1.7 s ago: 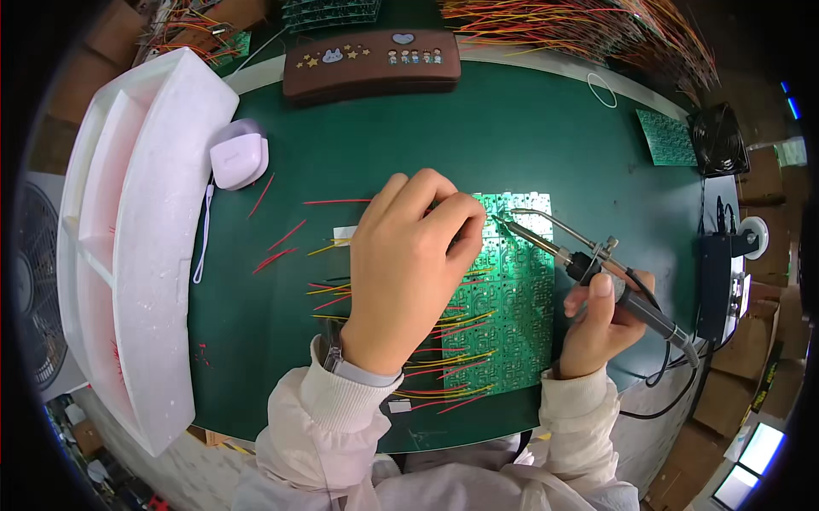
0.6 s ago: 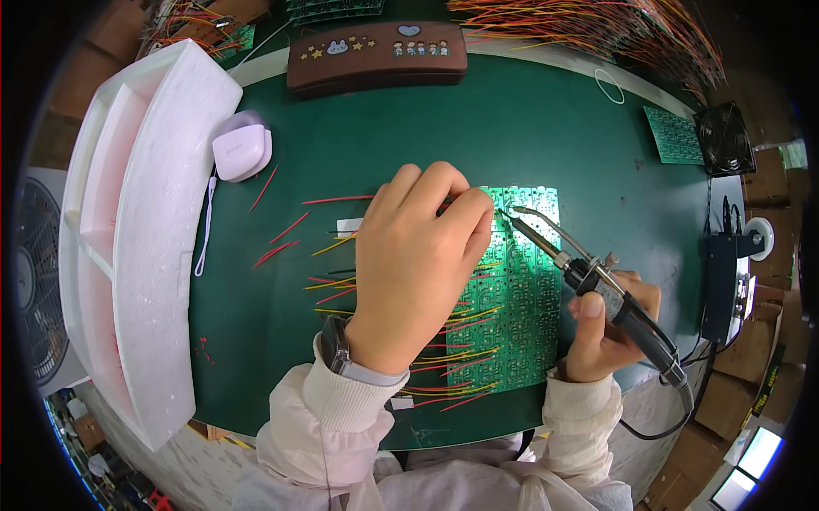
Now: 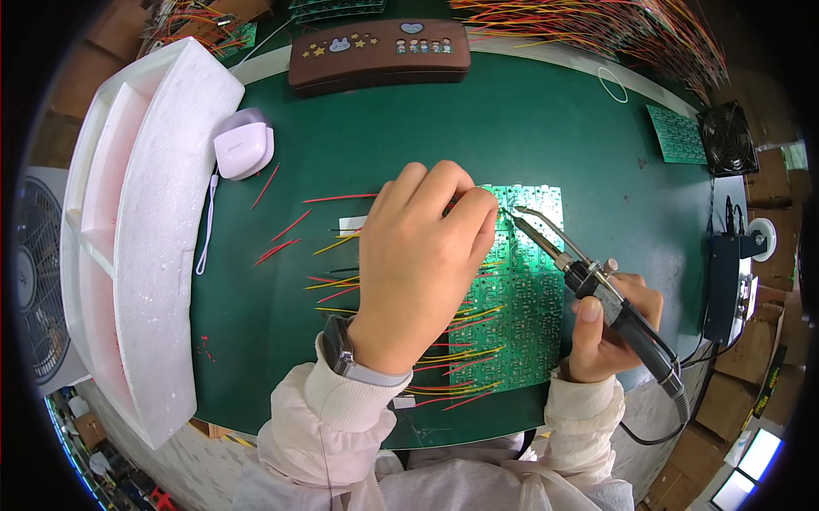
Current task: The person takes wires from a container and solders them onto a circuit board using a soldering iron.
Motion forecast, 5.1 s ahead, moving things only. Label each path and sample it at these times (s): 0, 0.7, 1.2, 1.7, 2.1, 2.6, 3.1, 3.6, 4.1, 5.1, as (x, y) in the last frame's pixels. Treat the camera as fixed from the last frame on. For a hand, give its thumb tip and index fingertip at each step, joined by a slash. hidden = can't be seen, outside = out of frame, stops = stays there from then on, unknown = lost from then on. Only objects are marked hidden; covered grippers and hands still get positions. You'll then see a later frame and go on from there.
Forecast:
soldering iron with solder feeder: (601, 294) (617, 298) (634, 269) (632, 266) (632, 262) (630, 259) (631, 260) (630, 298) (613, 316) (607, 320)
red wire: (369, 195) (367, 197) (398, 200) stops
red wire: hidden hidden hidden hidden hidden (150, 99) (138, 103) (205, 168) (342, 274) (343, 272)
left hand: (473, 216)/(480, 210) (470, 219)/(479, 215) (409, 137)/(400, 121) (170, 128)/(169, 124) (167, 112)/(163, 117) (157, 97)/(158, 98) (115, 79)/(122, 75) (474, 249)/(478, 242) (479, 254)/(483, 248) (473, 257)/(483, 249)
right hand: (579, 299)/(609, 285) (593, 308)/(631, 290) (614, 266)/(637, 259) (608, 257)/(629, 245) (609, 253)/(628, 243) (607, 251)/(626, 241) (607, 251)/(623, 242) (621, 288)/(628, 289) (610, 307)/(616, 307) (604, 316)/(612, 317)

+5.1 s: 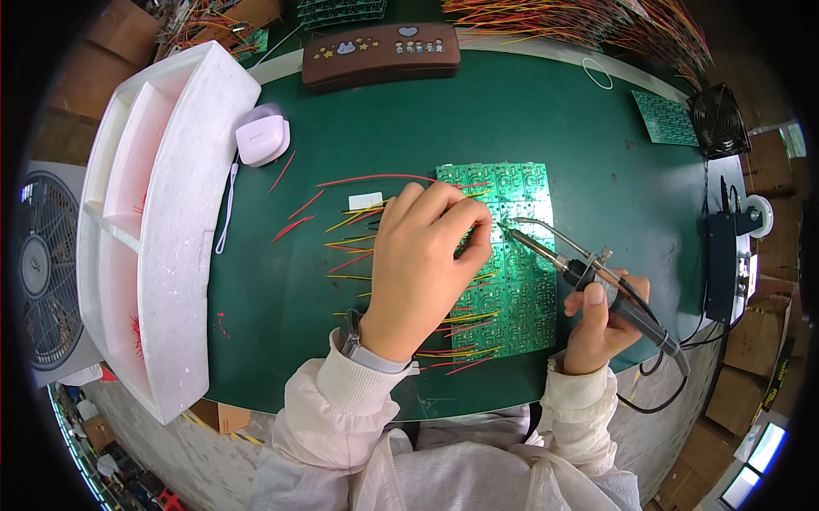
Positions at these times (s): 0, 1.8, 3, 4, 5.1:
soldering iron with solder feeder: (599, 286) (597, 300) (635, 265) (630, 278) (599, 312)
red wire: (352, 248) (354, 251) (384, 222) stops
red wire: hidden hidden hidden (465, 254) (353, 265)
left hand: (469, 230)/(477, 220) (470, 232)/(475, 224) (194, 128)/(194, 124) (478, 248)/(476, 246) (475, 254)/(476, 250)
right hand: (594, 280)/(604, 285) (581, 304)/(607, 287) (628, 253)/(633, 251) (624, 267)/(629, 265) (597, 312)/(604, 303)

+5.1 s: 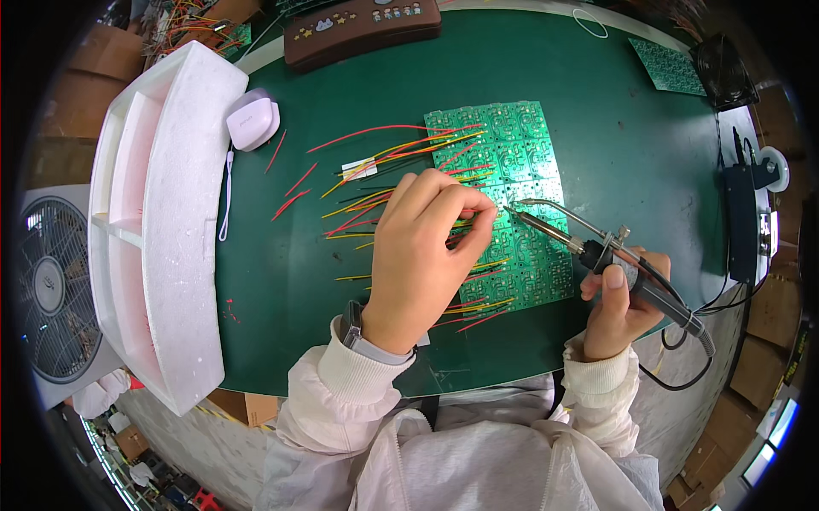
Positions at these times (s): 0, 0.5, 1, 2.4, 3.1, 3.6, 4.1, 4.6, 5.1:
soldering iron with solder feeder: (617, 268) (616, 270) (608, 276) (602, 284) (602, 283) (621, 277) (639, 258) (630, 242) (633, 251)
red wire: (352, 235) (354, 235) (353, 235) hidden (353, 236) (354, 236) (385, 221) (424, 203) (424, 203)
right hand: (615, 268)/(622, 260) (612, 268)/(620, 264) (592, 282)/(615, 263) (579, 294)/(613, 272) (580, 295)/(615, 271) (603, 287)/(631, 265) (621, 258)/(647, 248) (607, 249)/(642, 234) (610, 262)/(648, 239)

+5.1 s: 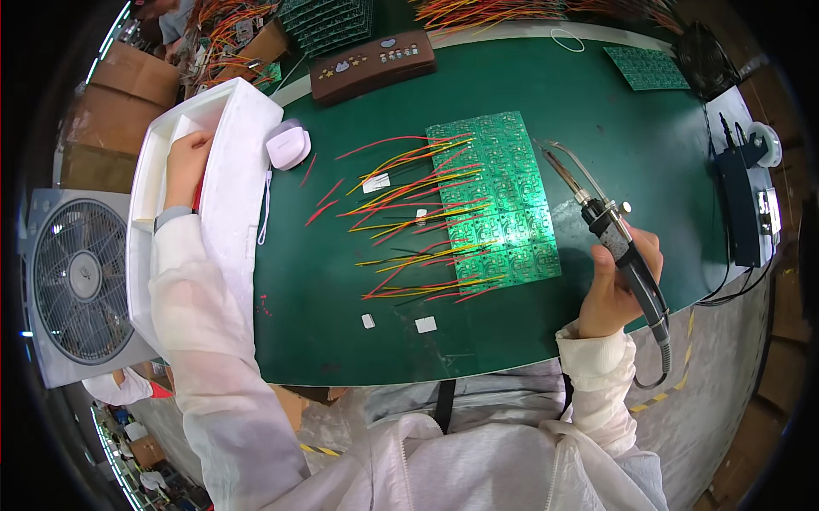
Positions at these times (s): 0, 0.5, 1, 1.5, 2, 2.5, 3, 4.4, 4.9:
soldering iron with solder feeder: (612, 234) (612, 229) (634, 229) (624, 233) (619, 274) (609, 279) (603, 279) (597, 284) (597, 286)
red wire: hidden hidden (208, 141) (369, 182) (495, 239) (466, 255) (463, 255) (467, 257) hidden
left hand: (214, 138)/(214, 138) (213, 141)/(212, 141) (213, 135)/(212, 137) (376, 163)/(370, 158) (479, 243)/(482, 234) stops
right hand: (590, 245)/(625, 222) (592, 237)/(620, 217) (626, 227)/(636, 214) (603, 236)/(625, 219) (615, 272)/(626, 268) (601, 277)/(618, 278) (586, 282)/(610, 275) (578, 290)/(602, 274) (575, 292)/(600, 272)

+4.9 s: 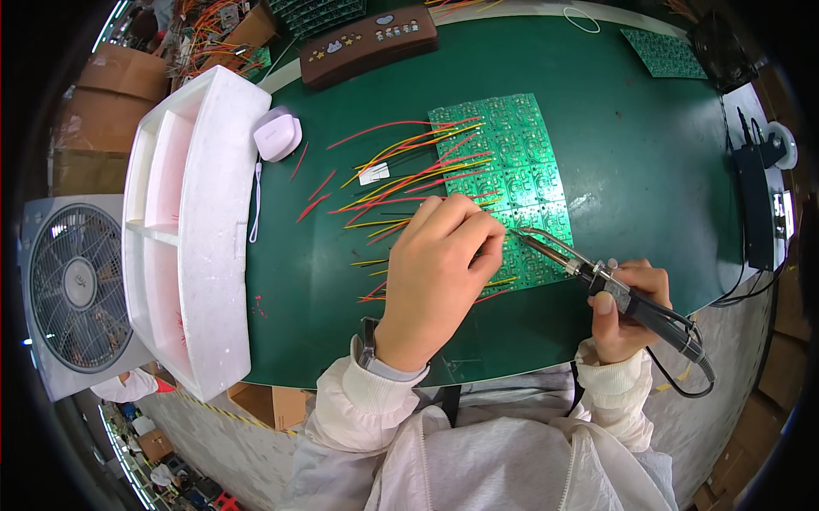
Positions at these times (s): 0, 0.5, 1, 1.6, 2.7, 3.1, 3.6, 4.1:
soldering iron with solder feeder: (614, 290) (619, 290) (622, 287) (634, 273) (650, 266) (646, 265) (644, 285) (626, 298)
red wire: hidden hidden hidden hidden (210, 127) (244, 141) (383, 275) (379, 278)
left hand: (488, 241)/(492, 236) (488, 239)/(491, 237) (490, 240)/(492, 236) (490, 224)/(490, 221) (214, 136)/(213, 138) (261, 128)/(264, 132) (494, 252)/(493, 245) (489, 255)/(493, 249)
right hand: (591, 296)/(618, 274) (599, 297)/(622, 276) (602, 289)/(624, 274) (621, 271)/(635, 266) (640, 257)/(652, 250) (639, 257)/(648, 249) (642, 284)/(651, 275) (611, 303)/(633, 285)

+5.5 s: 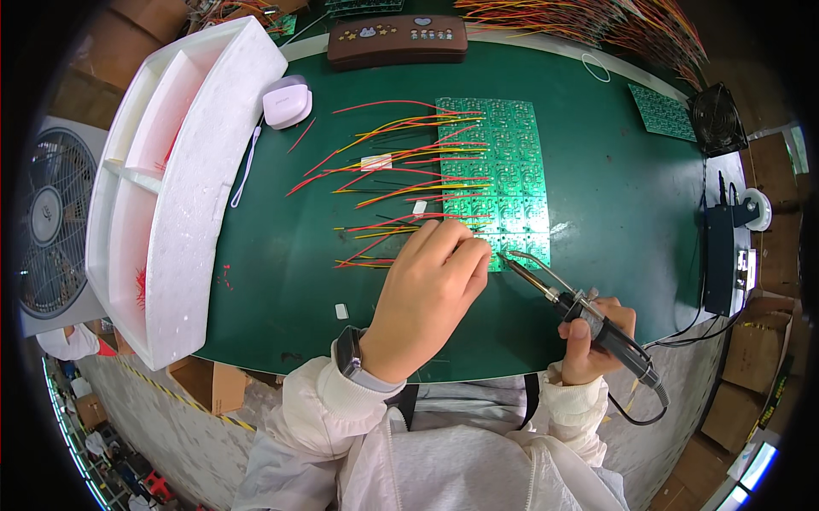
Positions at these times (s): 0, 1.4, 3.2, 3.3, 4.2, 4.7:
soldering iron with solder feeder: (589, 318) (589, 321) (650, 279) (648, 278) (641, 268) (637, 271)
right hand: (571, 323)/(592, 309) (572, 326)/(591, 309) (647, 264)/(654, 263) (642, 268)/(650, 267) (634, 260)/(645, 255) (633, 265)/(637, 257)

